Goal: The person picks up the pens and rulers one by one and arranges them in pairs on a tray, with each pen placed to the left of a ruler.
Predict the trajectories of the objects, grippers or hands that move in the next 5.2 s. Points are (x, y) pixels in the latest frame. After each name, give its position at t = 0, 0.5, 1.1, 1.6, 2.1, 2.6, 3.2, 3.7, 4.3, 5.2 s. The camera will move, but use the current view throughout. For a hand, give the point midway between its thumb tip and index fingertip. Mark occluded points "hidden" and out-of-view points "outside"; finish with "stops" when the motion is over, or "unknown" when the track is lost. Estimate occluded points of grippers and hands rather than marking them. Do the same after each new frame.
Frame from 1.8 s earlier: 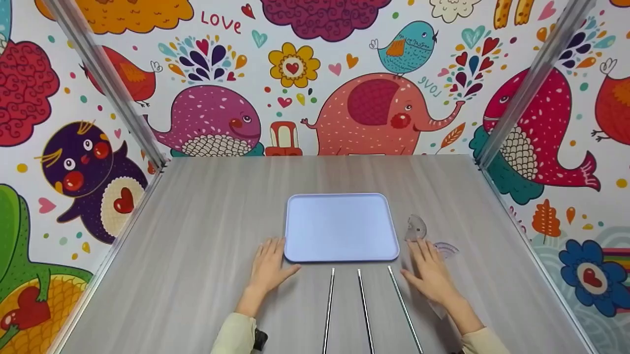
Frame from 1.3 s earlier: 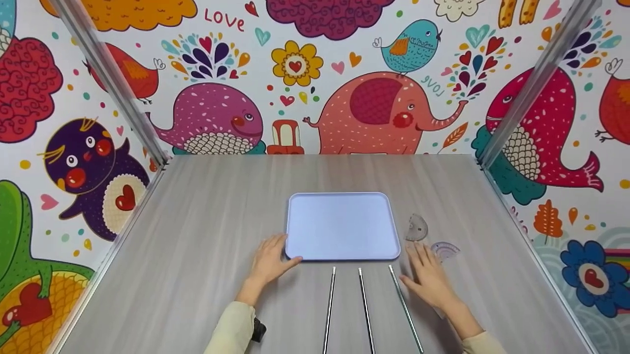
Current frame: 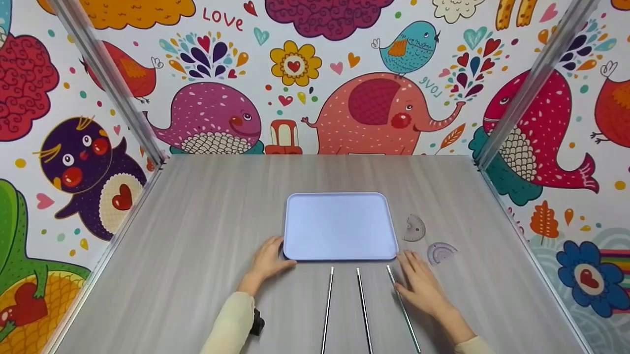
right hand: (396, 273) (396, 274) (391, 273) (377, 280) (365, 293) (357, 299) (346, 311) (335, 321) (329, 324) (329, 319)

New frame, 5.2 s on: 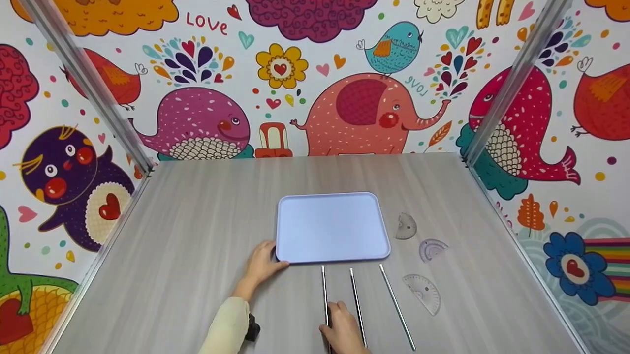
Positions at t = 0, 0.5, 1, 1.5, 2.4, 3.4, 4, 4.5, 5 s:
dark metallic pen: (326, 308) (326, 307) (329, 307) (328, 308) (324, 286) (311, 268) (305, 254) (309, 248) (308, 247)
right hand: (324, 321) (328, 319) (329, 318) (328, 321) (324, 297) (312, 278) (304, 265) (308, 258) (307, 258)

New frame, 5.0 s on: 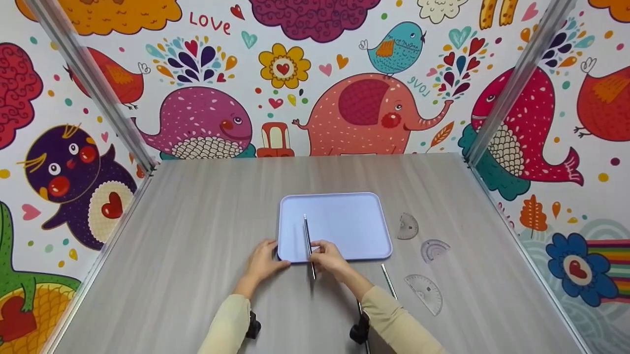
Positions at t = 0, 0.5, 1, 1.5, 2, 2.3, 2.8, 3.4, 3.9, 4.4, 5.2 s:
dark metallic pen: (310, 247) (308, 243) (304, 242) (304, 237) (302, 233) (302, 231) (300, 228) (299, 226) (297, 227) stops
right hand: (308, 257) (308, 254) (304, 253) (303, 246) (301, 242) (301, 240) (298, 236) stops

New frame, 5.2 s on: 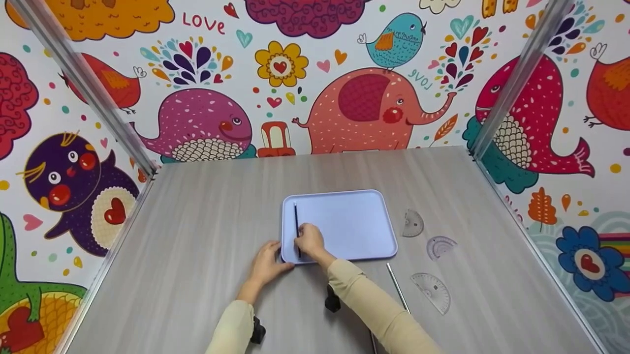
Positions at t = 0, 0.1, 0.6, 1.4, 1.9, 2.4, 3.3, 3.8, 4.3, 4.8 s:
right hand: (299, 240) (299, 241) (300, 238) (287, 238) (286, 249) (299, 259) (329, 270) (348, 268) (366, 279) (390, 272)

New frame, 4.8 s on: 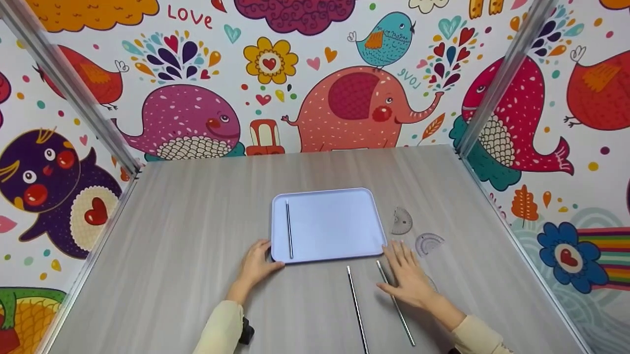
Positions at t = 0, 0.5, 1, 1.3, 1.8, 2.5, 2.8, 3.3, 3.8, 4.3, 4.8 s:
large clear protractor: (420, 286) (420, 286) (420, 286) (416, 289) (421, 296) (420, 301) (412, 296) (388, 285) (360, 275) (343, 264) (335, 259)
right hand: (380, 270) (400, 276) (411, 287) (413, 288) (414, 292) (418, 291) (408, 285) (387, 273) (360, 261) (344, 252) (335, 248)

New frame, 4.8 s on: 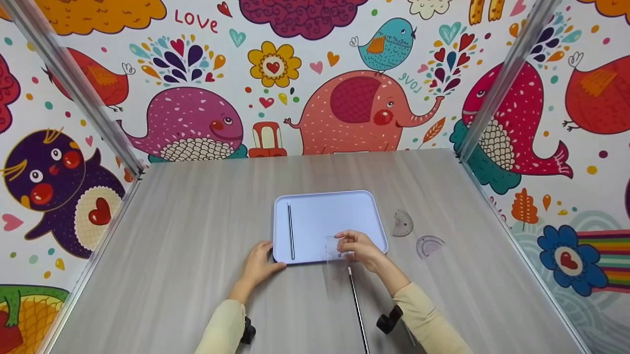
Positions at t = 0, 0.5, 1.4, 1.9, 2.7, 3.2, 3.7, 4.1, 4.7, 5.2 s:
large clear protractor: (337, 259) (325, 254) (316, 245) (312, 238) (309, 229) (308, 227) (306, 228) stops
right hand: (336, 249) (327, 245) (319, 236) (316, 231) (314, 222) stops

